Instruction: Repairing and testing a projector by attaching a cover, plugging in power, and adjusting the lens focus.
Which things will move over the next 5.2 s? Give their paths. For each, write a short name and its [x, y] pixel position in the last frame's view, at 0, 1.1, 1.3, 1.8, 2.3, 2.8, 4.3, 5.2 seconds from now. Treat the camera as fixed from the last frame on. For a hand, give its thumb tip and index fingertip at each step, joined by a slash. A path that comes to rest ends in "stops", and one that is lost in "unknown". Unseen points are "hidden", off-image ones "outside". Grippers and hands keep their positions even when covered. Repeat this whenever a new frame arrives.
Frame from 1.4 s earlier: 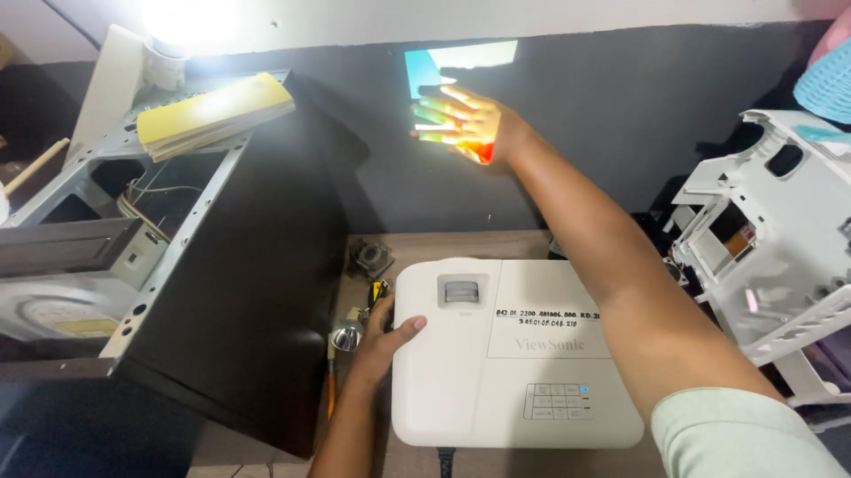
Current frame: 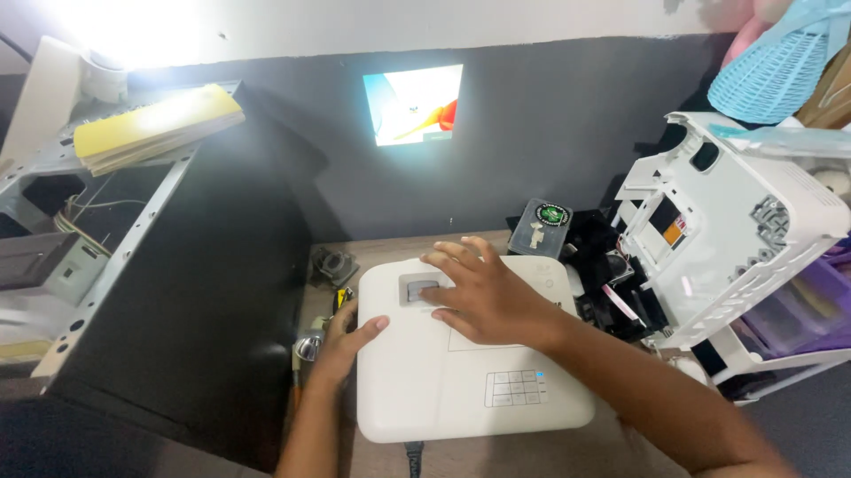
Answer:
left hand: [392, 325]/[383, 303] [401, 281]/[407, 295] [409, 273]/[414, 290] [404, 274]/[405, 290] stops
right hand: [436, 318]/[429, 301] [448, 281]/[441, 257] [446, 281]/[443, 272] [434, 296]/[445, 297] [432, 294]/[443, 289] [423, 294]/[442, 300] [433, 296]/[437, 295] [440, 285]/[442, 287]

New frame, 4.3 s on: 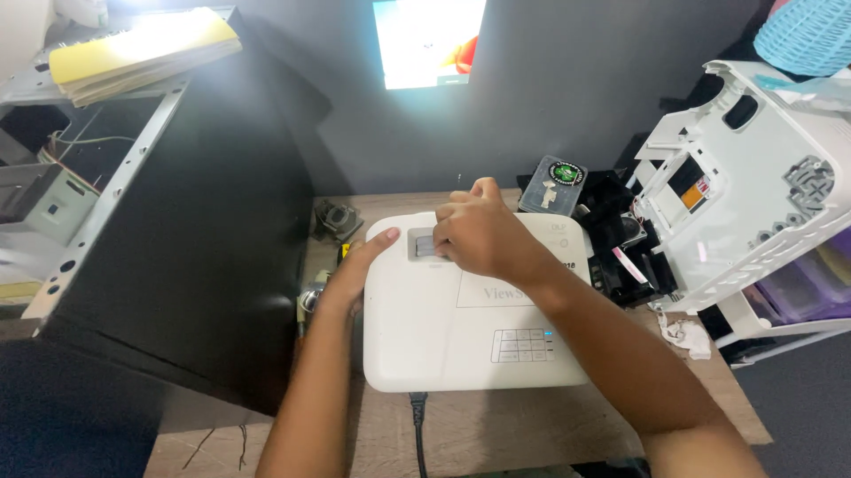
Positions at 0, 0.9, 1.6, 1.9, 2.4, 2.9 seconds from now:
left hand: [413, 228]/[405, 250] [411, 228]/[405, 248] [403, 232]/[404, 251] [394, 233]/[410, 246] stops
right hand: [439, 250]/[443, 249] [448, 238]/[451, 240] [567, 365]/[531, 348] [543, 392]/[521, 355] [554, 390]/[526, 346] [539, 392]/[526, 349]

